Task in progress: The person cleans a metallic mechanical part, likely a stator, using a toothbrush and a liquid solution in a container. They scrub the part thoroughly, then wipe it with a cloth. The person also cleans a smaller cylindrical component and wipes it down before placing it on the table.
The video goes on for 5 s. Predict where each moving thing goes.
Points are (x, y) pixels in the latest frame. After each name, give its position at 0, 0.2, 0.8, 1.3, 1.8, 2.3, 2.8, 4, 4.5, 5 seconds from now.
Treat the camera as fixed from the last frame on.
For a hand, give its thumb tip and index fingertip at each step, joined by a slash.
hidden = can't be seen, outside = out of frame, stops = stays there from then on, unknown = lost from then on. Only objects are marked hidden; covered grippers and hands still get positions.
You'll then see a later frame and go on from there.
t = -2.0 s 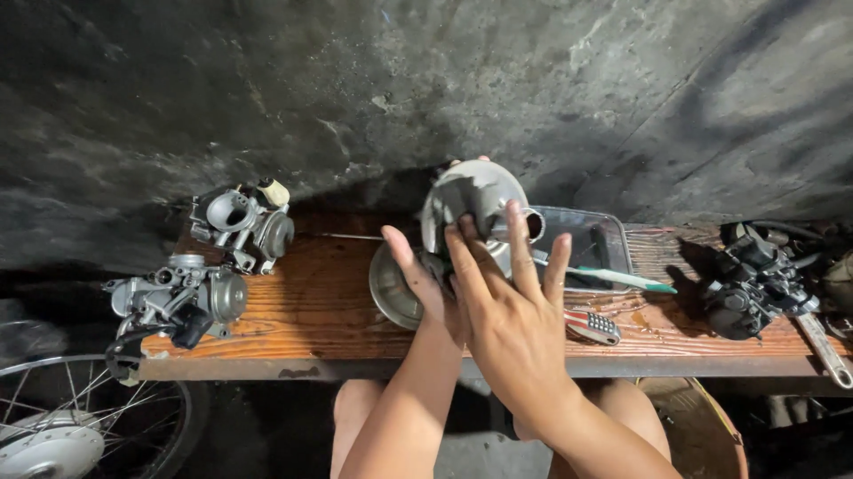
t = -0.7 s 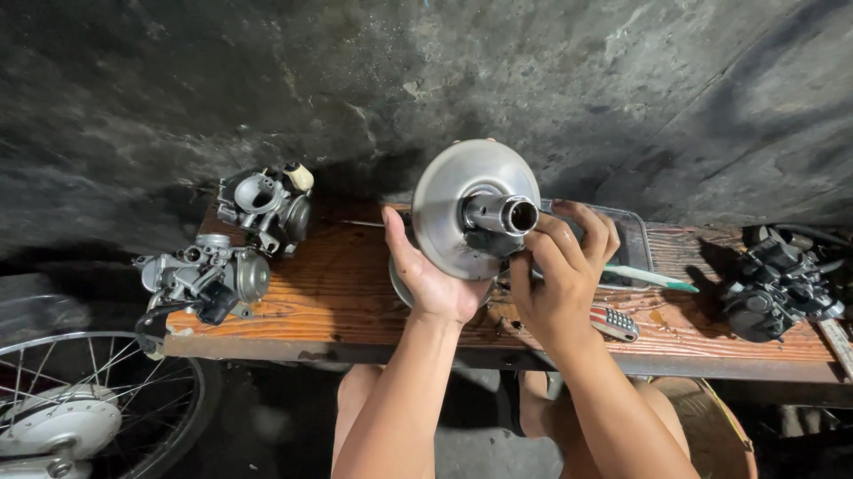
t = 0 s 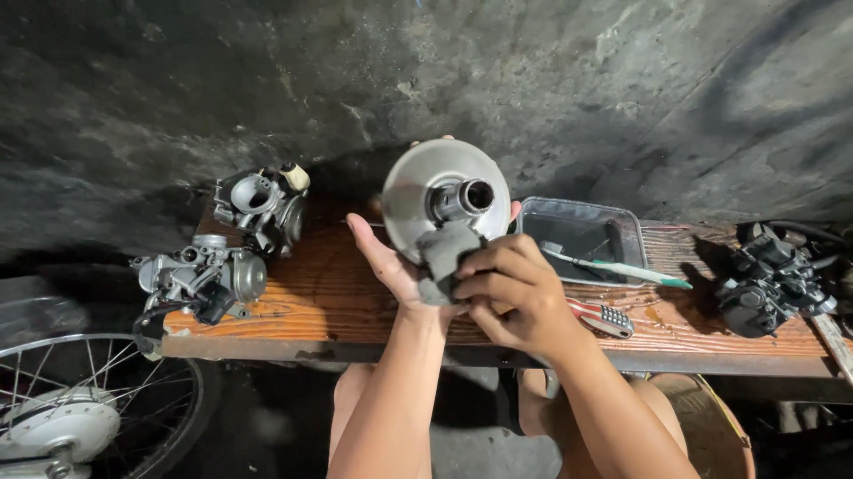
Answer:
metal pulley disc with hollow shaft: (448, 201) (448, 204) (491, 223) (499, 219) (499, 226) (537, 252) (539, 235) (523, 227) (458, 215) (475, 213)
gray cleaning rag: (446, 258) (495, 234) (556, 209) (533, 247) hidden hidden hidden hidden (503, 211) (514, 246)
left hand: (367, 211)/(416, 171) (365, 201)/(406, 165) (477, 242)/(487, 157) (515, 246)/(504, 164) (526, 256)/(508, 174) (563, 305)/(594, 247) (572, 289)/(538, 180) (571, 263)/(495, 177) (424, 216)/(438, 188) (423, 220)/(455, 197)
right hand: (470, 286)/(456, 294) (512, 247)/(496, 248) (588, 198)/(559, 192) (509, 250)/(514, 228) (497, 244)/(506, 201) (536, 238)/(548, 244) (547, 251)/(566, 261) (522, 231)/(535, 227) (501, 236)/(471, 219) (549, 223)/(516, 236)

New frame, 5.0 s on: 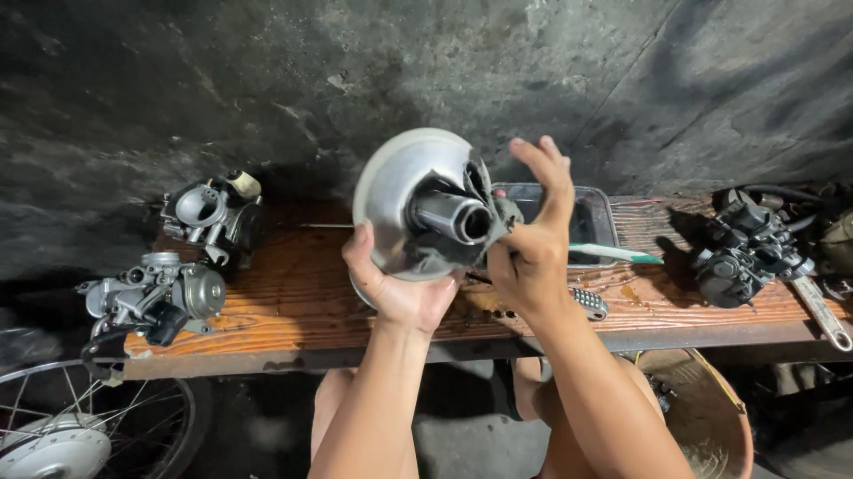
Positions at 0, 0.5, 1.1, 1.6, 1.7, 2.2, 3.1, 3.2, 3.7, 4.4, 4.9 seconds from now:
metal pulley disc with hollow shaft: (424, 206) (430, 212) (406, 207) (399, 211) (397, 210) (386, 202) (388, 207) (386, 207) (414, 212) (511, 213) (573, 184)
gray cleaning rag: (467, 237) (544, 163) (472, 172) (446, 251) (442, 250) (494, 200) (447, 174) (424, 212) (463, 172) hidden hidden
left hand: (365, 219)/(405, 191) (376, 234)/(407, 190) (348, 230)/(394, 190) (352, 213)/(380, 185) (353, 209)/(386, 179) (353, 223)/(365, 179) (319, 219)/(366, 186) (311, 215)/(362, 182) (354, 215)/(397, 194) (425, 222)/(426, 146) (470, 225)/(451, 221)
right hand: (501, 210)/(467, 226) (551, 186)/(525, 169) (469, 219)/(466, 213) (435, 255)/(443, 251) (432, 260)/(436, 255) (524, 211)/(475, 193) (440, 245)/(431, 192) (427, 259)/(411, 224) (489, 200)/(478, 164) (519, 194)/(498, 216) (534, 198)/(514, 196)

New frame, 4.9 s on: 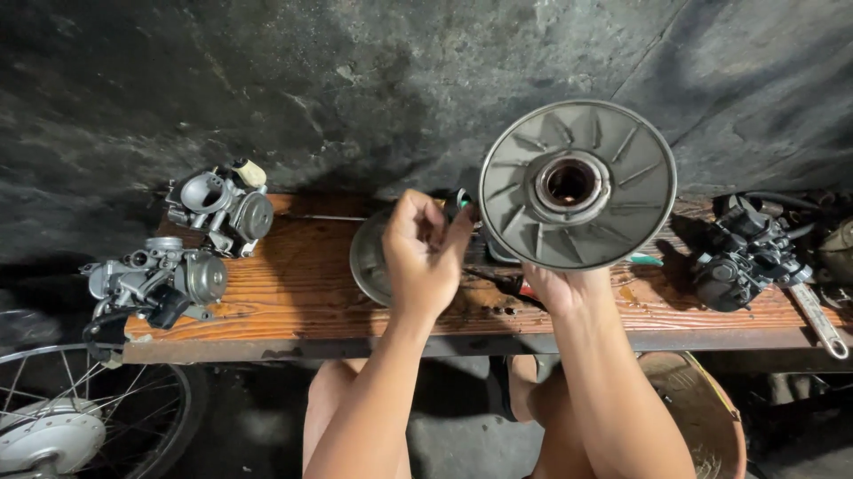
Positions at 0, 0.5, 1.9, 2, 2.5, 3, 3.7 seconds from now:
metal pulley disc with hollow shaft: (576, 185) (477, 204) (465, 261) (466, 259) (473, 249) (472, 256) (480, 265)
gray cleaning rag: hidden (538, 168) (463, 178) (467, 183) (526, 208) (493, 189) (487, 191)
left hand: (473, 222)/(454, 218) (524, 207)/(526, 225) (438, 230)/(429, 216) (435, 233)/(427, 219) (454, 232)/(445, 219) (502, 232)/(489, 223) (493, 249)/(486, 229)
right hand: (537, 197)/(517, 195) (515, 220)/(513, 201) (471, 215)/(458, 191) (477, 214)/(469, 198) (554, 189)/(534, 200) (475, 212)/(480, 211) (484, 225)/(489, 220)

